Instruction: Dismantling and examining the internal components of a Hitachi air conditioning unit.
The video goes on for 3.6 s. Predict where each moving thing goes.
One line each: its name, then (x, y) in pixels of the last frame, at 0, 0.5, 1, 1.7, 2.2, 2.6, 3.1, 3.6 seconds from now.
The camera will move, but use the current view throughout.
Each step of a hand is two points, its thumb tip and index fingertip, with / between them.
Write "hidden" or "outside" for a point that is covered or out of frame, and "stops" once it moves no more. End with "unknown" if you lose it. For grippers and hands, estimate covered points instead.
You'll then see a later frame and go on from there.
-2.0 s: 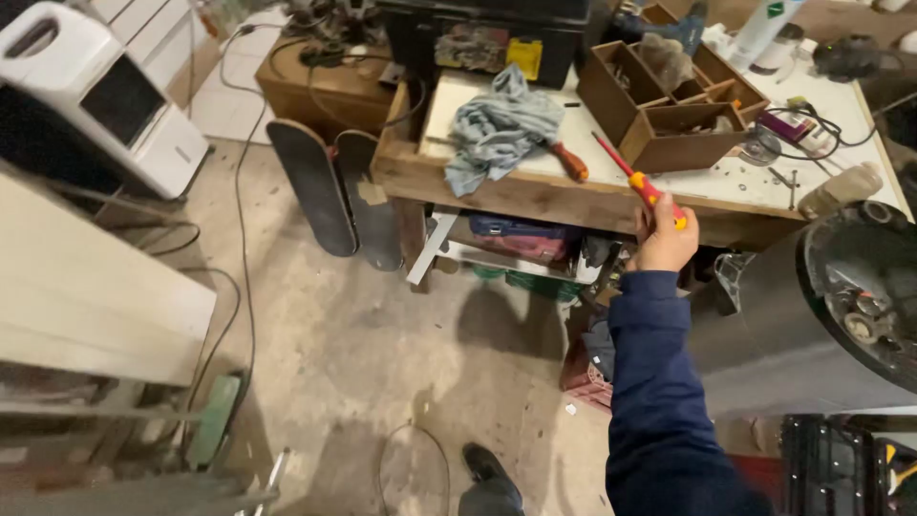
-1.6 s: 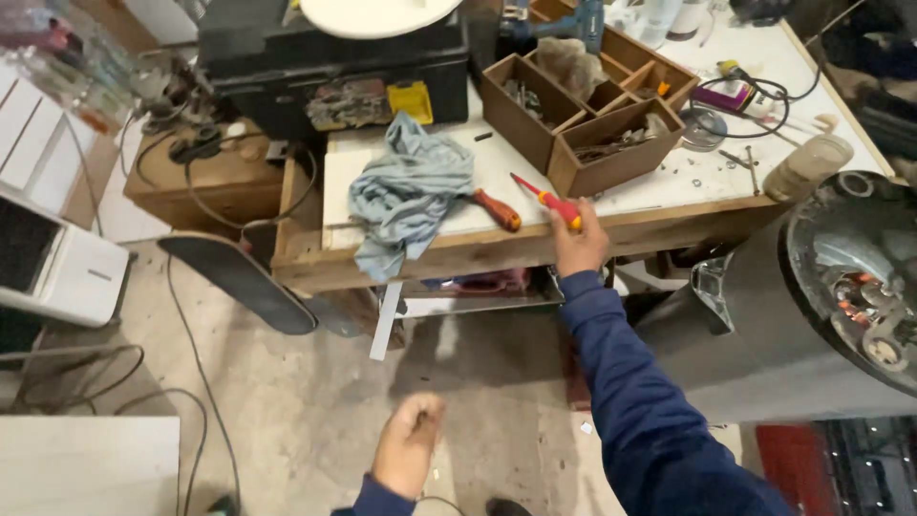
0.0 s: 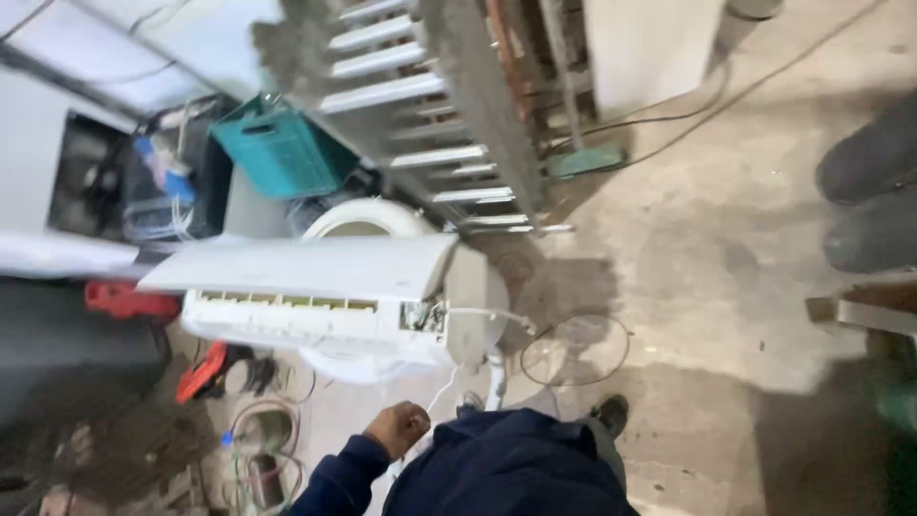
white Hitachi air conditioner unit: (330, 298) (330, 298) (335, 289) (356, 289) (343, 293) (339, 298) (308, 286) (351, 295)
left hand: (427, 431)/(425, 430) (206, 407)/(193, 413) (256, 384)/(237, 359) (267, 387)/(259, 368) (259, 399)/(246, 367) (254, 401)/(248, 368) (243, 392)/(223, 377) (178, 375)/(203, 369)

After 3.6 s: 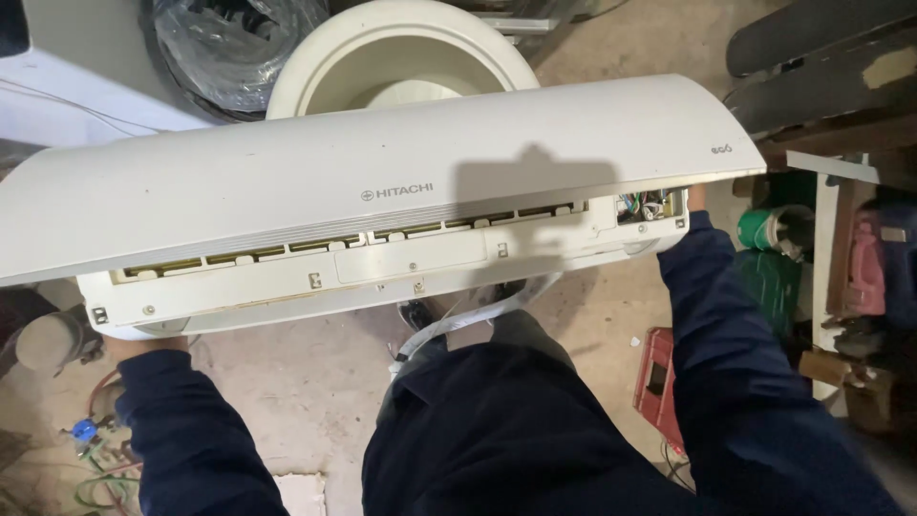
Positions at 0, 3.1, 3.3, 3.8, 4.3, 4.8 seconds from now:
white Hitachi air conditioner unit: (387, 208) (461, 192) (456, 178) (438, 182) (443, 173) (443, 190)
left hand: (69, 319)/(100, 294) (293, 242)/(305, 243) (288, 241)/(301, 241) (247, 263)/(291, 236) (297, 263)/(317, 256) (248, 252)/(294, 225)
right hand: (702, 149)/(672, 149) (616, 291)/(632, 271) (409, 275)/(402, 232) (370, 238)/(366, 222) (372, 238)/(368, 220) (385, 250)/(384, 228)

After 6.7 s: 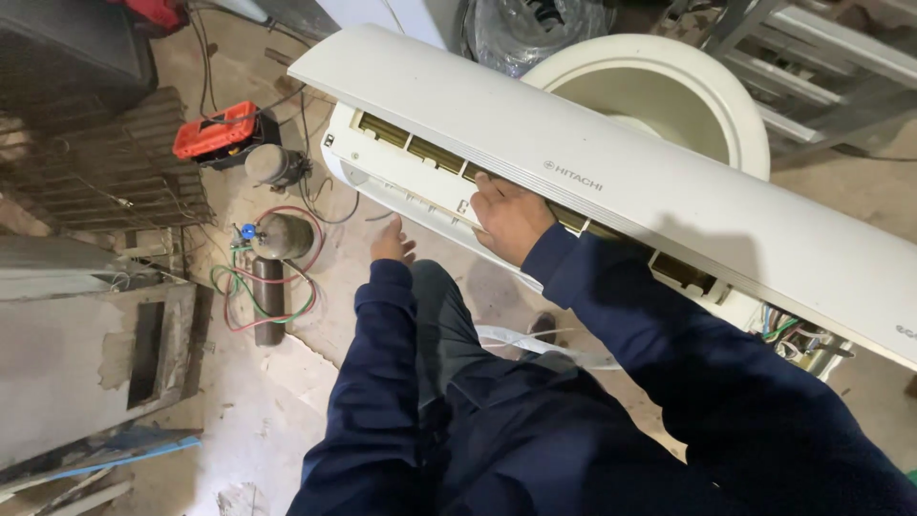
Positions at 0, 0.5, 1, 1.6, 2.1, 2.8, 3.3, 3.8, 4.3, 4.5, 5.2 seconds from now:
white Hitachi air conditioner unit: (602, 201) (587, 176) (583, 212) (575, 241) (561, 240) (635, 207) (669, 162) (673, 144) (683, 171) (687, 171) (685, 234)
left hand: (389, 214)/(392, 222) (363, 203)/(317, 154) (355, 198)/(346, 158) (395, 205)/(396, 174) (373, 214)/(383, 168) (490, 262)/(530, 237) (511, 252)/(540, 226) (501, 235)/(537, 197) (496, 203)/(546, 171) (491, 201)/(545, 158) (496, 202)/(561, 133)
right hand: (480, 232)/(483, 201) (483, 222)/(481, 195) (551, 283)/(536, 268) (542, 300)/(542, 276) (524, 296)/(529, 269) (588, 274)/(690, 268) (632, 264)/(736, 243) (861, 211)/(830, 187) (878, 258)/(830, 241) (871, 268)/(827, 253) (916, 350)/(894, 322)

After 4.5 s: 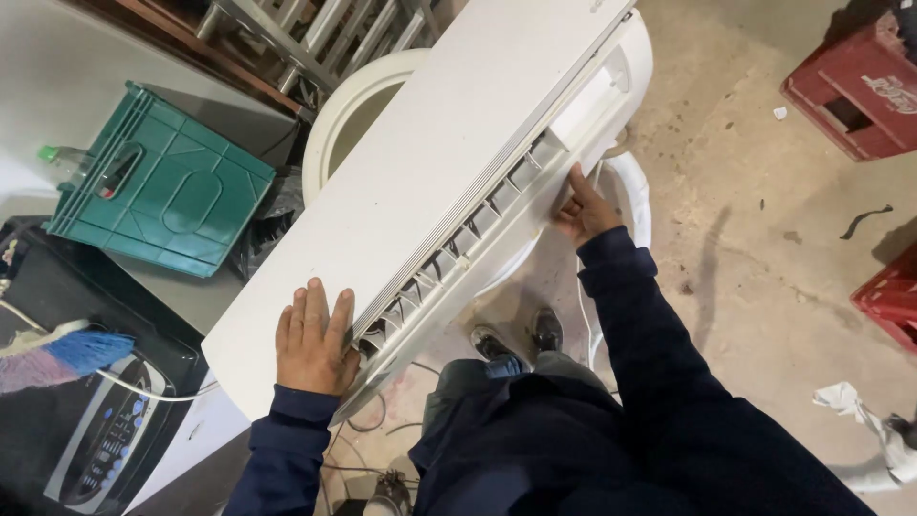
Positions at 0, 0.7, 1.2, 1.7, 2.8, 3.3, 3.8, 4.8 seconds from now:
white Hitachi air conditioner unit: (437, 215) (466, 248) (502, 267) (519, 249) (521, 227) (458, 247) (478, 264) (487, 227)
left hand: (347, 348)/(345, 290) (341, 348)/(332, 270) (356, 314)/(364, 239) (354, 274)/(375, 217) (295, 287)/(322, 283) (330, 313)/(309, 278) (401, 341)/(381, 261) (407, 277)/(380, 191)
right hand: (580, 167)/(560, 179) (632, 185)/(613, 182) (671, 190)/(658, 182) (667, 211)/(663, 211) (697, 149)/(689, 145) unknown

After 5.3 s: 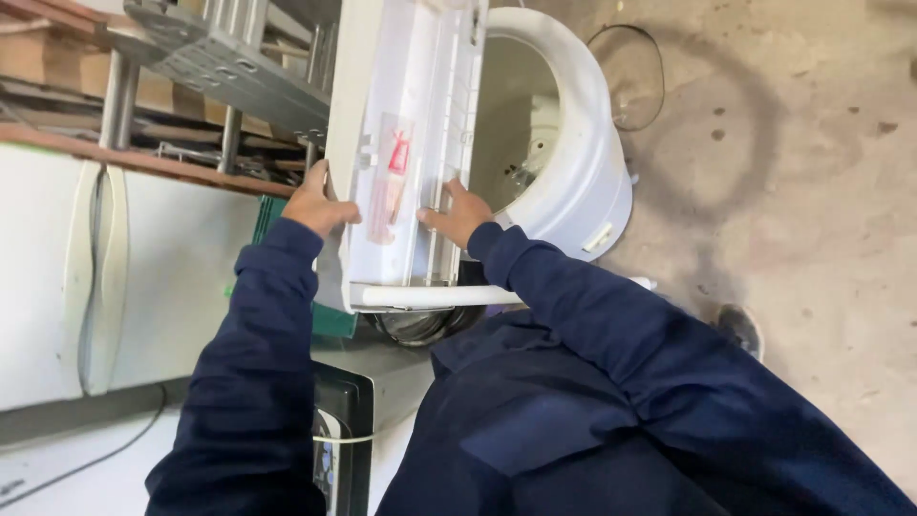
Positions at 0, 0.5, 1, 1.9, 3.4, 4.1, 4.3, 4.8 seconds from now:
white Hitachi air conditioner unit: (408, 136) (430, 118) (442, 114) (442, 88) (455, 72) (456, 82) (464, 82) (463, 119)
left hand: (358, 215)/(331, 164) (376, 189)/(359, 130) (367, 198)/(358, 143) (378, 195)/(360, 132) (368, 175)/(367, 148) (394, 94)/(369, 83) (391, 89)/(380, 74) (399, 91)/(390, 74)
right hand: (421, 213)/(454, 175) (418, 184)/(442, 159) (381, 136)/(394, 135) (374, 140)/(372, 148) (432, 179)/(436, 170) (402, 163)/(402, 169) (419, 152)/(413, 159) (425, 139)/(432, 147)

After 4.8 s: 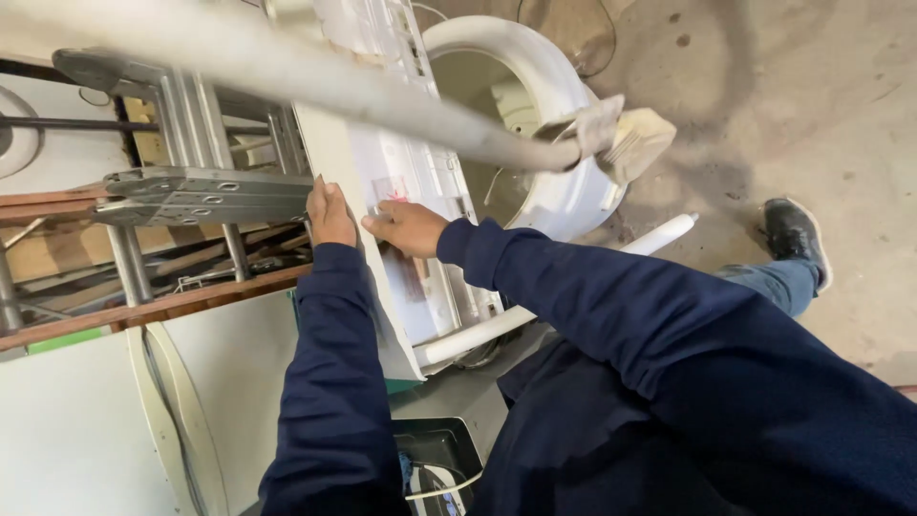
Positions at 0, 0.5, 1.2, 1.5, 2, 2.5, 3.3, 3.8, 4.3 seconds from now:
white Hitachi air conditioner unit: (394, 179) (381, 175) (367, 183) (375, 211) (413, 231) (422, 215) (398, 230) (411, 240) (382, 195)
strip of beige masking tape: (337, 56) (337, 56) (337, 56) (337, 56) (337, 56) (337, 56) (337, 56) (376, 81) (320, 121)
left hand: (329, 187)/(316, 175) (331, 181)/(310, 162) (342, 164)/(303, 147) (335, 205)/(316, 199) (347, 252)/(330, 231) (352, 246)/(331, 191) (338, 222)/(332, 193) (353, 218)/(350, 180) (303, 165)/(293, 160)
right hand: (366, 221)/(380, 219) (380, 227)/(376, 225) (365, 269)/(387, 272) (455, 351)/(453, 324) (559, 362)/(553, 342) (570, 363)/(566, 349) (545, 209)/(539, 202) (368, 88)/(376, 80) (311, 175)/(287, 163)

